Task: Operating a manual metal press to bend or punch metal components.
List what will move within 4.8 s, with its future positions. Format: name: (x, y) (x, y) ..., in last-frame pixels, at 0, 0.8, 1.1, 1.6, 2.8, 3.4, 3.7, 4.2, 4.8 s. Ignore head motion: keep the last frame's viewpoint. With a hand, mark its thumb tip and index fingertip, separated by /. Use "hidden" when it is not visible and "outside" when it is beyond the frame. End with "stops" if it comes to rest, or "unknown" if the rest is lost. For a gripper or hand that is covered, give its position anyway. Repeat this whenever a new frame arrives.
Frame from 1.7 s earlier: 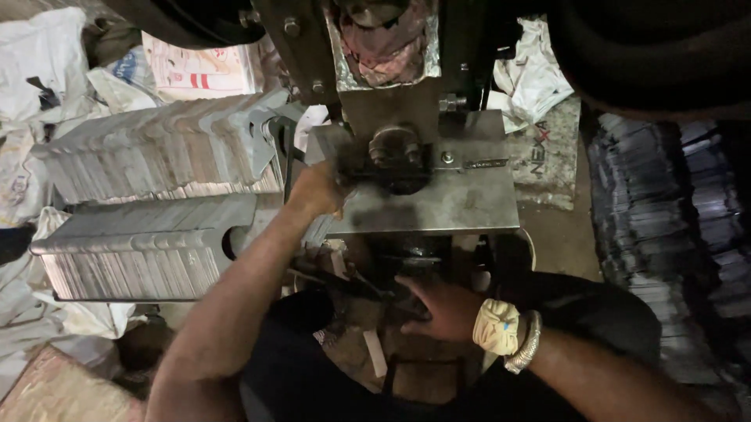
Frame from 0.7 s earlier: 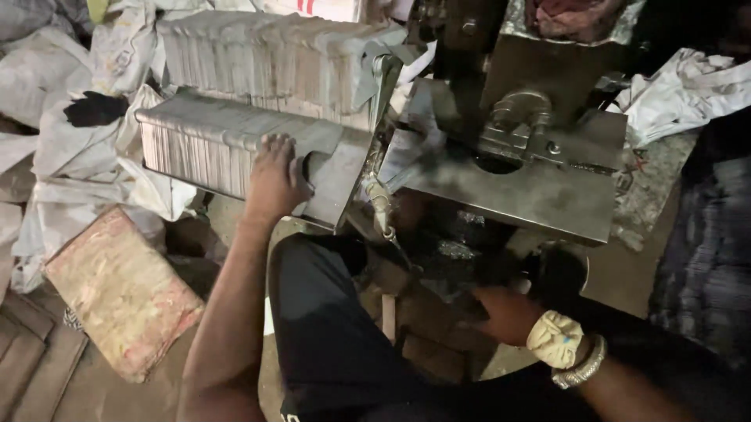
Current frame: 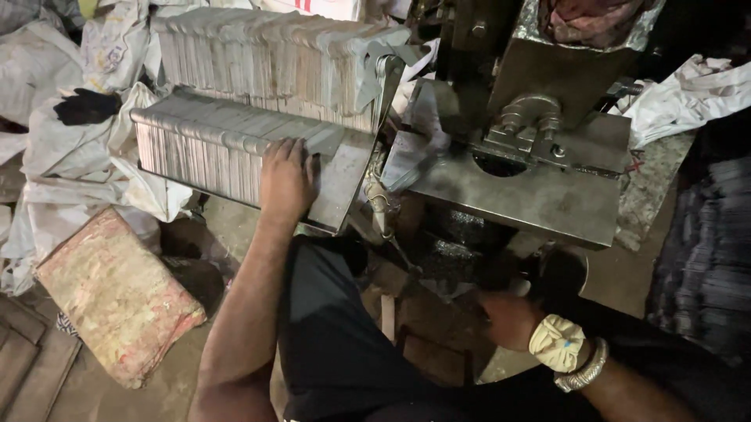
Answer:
small stack of metal plates: (300, 176) (312, 168) (322, 182) (352, 169) (421, 142) stops
left hand: (311, 159)/(300, 138) (327, 154)/(318, 144) (334, 175)/(329, 162) (364, 160)/(359, 142) (405, 153)/(411, 137) (478, 236)/(492, 214) (475, 246)/(487, 219) (452, 236)/(459, 219) (447, 211)/(464, 204)
right hand: (476, 324)/(475, 299) (474, 328)/(468, 293) (481, 323)/(471, 293) (470, 322)/(464, 295) (468, 325)/(466, 291) (466, 305)/(473, 270) (489, 277)/(503, 242) (516, 218)/(525, 197) (515, 220)/(511, 186)

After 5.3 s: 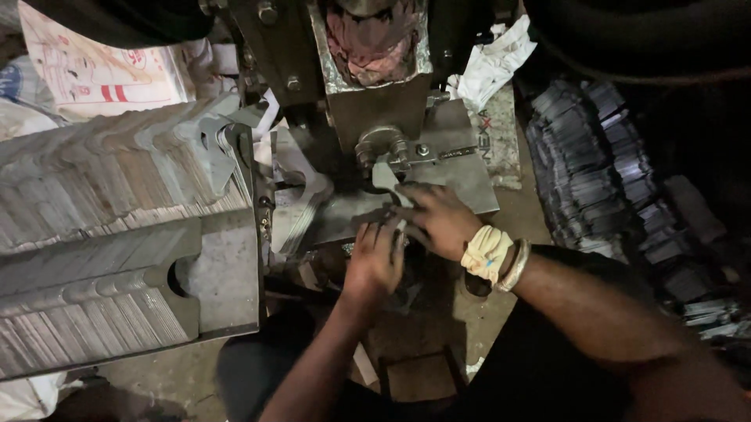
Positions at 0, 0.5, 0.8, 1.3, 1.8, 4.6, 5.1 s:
notched flat metal plate: (397, 197) (414, 217) (401, 215) (401, 214) (467, 154) (488, 148) hidden
notched flat metal plate: hidden hidden hidden (367, 208) (408, 192) (460, 202) (470, 154)
left hand: (399, 244)/(395, 222) (308, 211)/(300, 189) (308, 218)/(302, 196) (377, 254)/(383, 232) (404, 233)/(406, 208) (388, 246)/(393, 223) (399, 242)/(402, 217)
right hand: (412, 234)/(393, 209) (409, 193)/(407, 204) (399, 190)/(400, 205) (407, 197)/(406, 201) (473, 142)/(477, 138) (471, 193)/(465, 190) (484, 144)/(487, 144)

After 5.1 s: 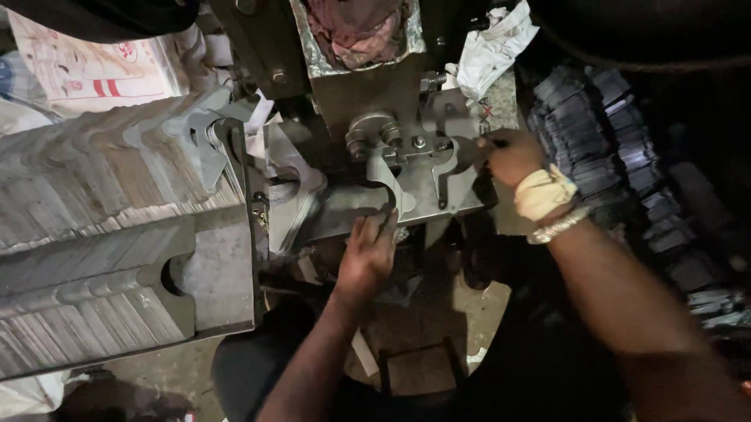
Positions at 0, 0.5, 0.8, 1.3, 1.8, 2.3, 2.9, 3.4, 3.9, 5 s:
notched flat metal plate: (397, 197) (402, 197) (395, 198) (384, 219) (401, 208) (402, 207) (458, 153) (454, 147) stops
notched flat metal plate: hidden hidden hidden hidden hidden (365, 211) (404, 199) (403, 199) (386, 219) (406, 207)
left hand: (391, 241)/(393, 217) (400, 240)/(401, 212) (398, 240)/(398, 213) (337, 232)/(326, 204) (304, 219)/(299, 192) (377, 257)/(380, 237) (405, 237)/(403, 211) (403, 236)/(402, 211) (348, 236)/(339, 214) (355, 261)/(362, 231)
right hand: (478, 142)/(481, 142) (458, 142)/(466, 133) (417, 229)/(395, 198) (412, 227)/(404, 224) (402, 179)/(395, 190) (406, 188)/(405, 199) (463, 140)/(466, 133) (436, 202)/(419, 174) (410, 237)/(402, 228) (414, 188)/(409, 191)

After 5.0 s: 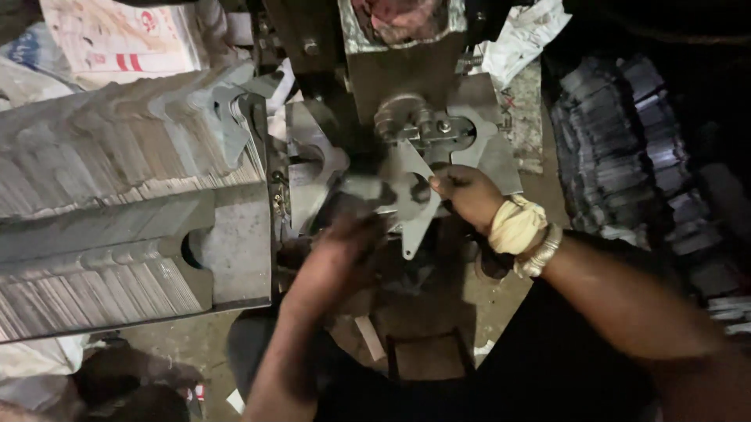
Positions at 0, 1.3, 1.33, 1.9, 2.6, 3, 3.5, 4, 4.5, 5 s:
notched flat metal plate: (424, 199) (485, 141) (485, 141) (485, 141) (485, 141) hidden hidden hidden hidden hidden
notched flat metal plate: (361, 193) (416, 191) (417, 193) (420, 198) (426, 206) (491, 160) (485, 143) stops
notched flat metal plate: hidden hidden hidden hidden (378, 199) (420, 184) (422, 186) (411, 200) (415, 205) (418, 201)
left hand: (371, 250)/(379, 220) (415, 233)/(417, 210) (415, 235)/(417, 211) (323, 201)/(316, 177) (396, 249)/(401, 226) (415, 222)/(413, 196) (417, 224)/(413, 199) (406, 239)/(403, 209) (330, 208)/(320, 178) (344, 223)/(351, 197)
right hand: (433, 181)/(428, 184) (440, 213)/(421, 184) (436, 220)/(418, 194) (423, 175)/(416, 187) (436, 182)/(440, 189) (504, 142)/(508, 142) (495, 126)/(507, 115) (427, 228)/(414, 206) (421, 177)/(417, 191) (421, 177)/(415, 188)

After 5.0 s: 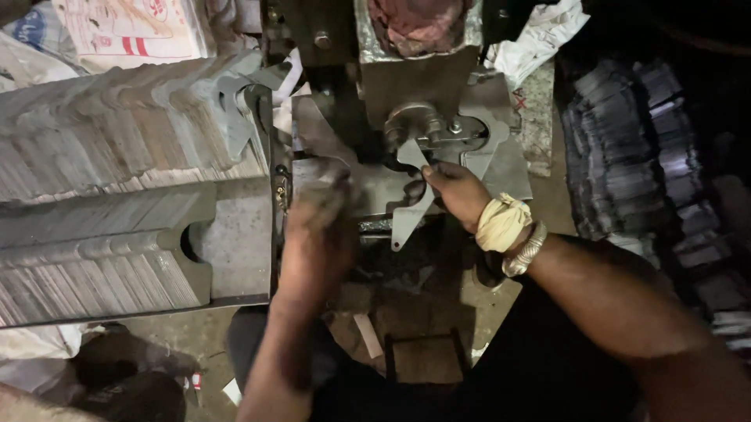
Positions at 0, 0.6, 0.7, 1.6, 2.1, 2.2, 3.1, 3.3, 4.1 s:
notched flat metal plate: (421, 195) (504, 158) (495, 146) (496, 128) (496, 128) (496, 128) (496, 128) hidden hidden
notched flat metal plate: (331, 185) (428, 178) (427, 178) (419, 181) (421, 193) (421, 192) (494, 175) (497, 136) (499, 127)
left hand: (345, 218)/(353, 191) (417, 219)/(417, 194) (417, 218)/(417, 192) (414, 235)/(416, 208) (333, 196)/(323, 172) (331, 202)/(325, 169) (416, 217)/(418, 194) (419, 219)/(421, 193) (419, 224)/(421, 203)
right hand: (425, 169)/(418, 181) (507, 136)/(512, 135) (505, 129)/(507, 134) (434, 222)/(415, 195) (425, 167)/(416, 181) (425, 167)/(418, 180) (501, 168)/(500, 167) (503, 128)/(508, 124) (428, 219)/(410, 184)

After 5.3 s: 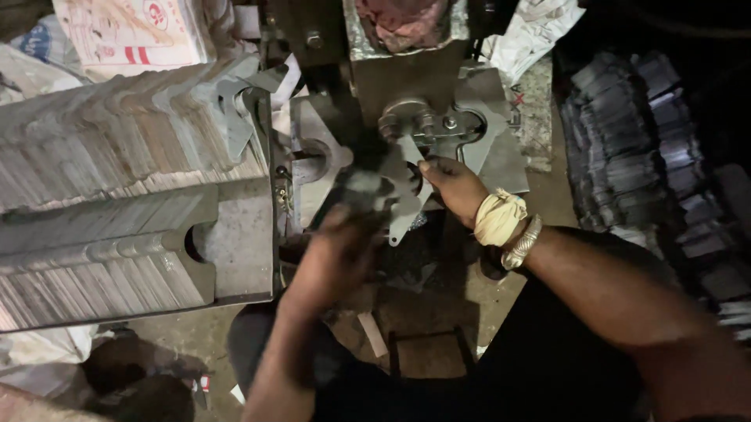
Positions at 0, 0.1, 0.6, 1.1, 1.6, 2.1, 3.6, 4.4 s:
notched flat metal plate: (417, 190) (419, 193) (493, 141) (481, 127) (481, 127) (481, 127) hidden hidden
notched flat metal plate: (366, 190) (382, 193) (421, 176) (416, 179) (402, 221) (418, 192) (486, 126) (486, 126)
notched flat metal plate: hidden hidden hidden hidden hidden hidden (423, 178) (422, 220)
left hand: (377, 241)/(385, 213) (391, 242)/(394, 217) (414, 216)/(414, 193) (415, 218)/(413, 192) (400, 238)/(397, 204) (329, 201)/(314, 171) (417, 217)/(416, 190) (356, 218)/(346, 186)
right hand: (424, 165)/(418, 173) (426, 172)/(424, 178) (509, 127)/(512, 126) (482, 140)/(490, 127) (429, 229)/(411, 206) (423, 165)/(423, 182) (518, 113)/(522, 94) (424, 207)/(423, 213)

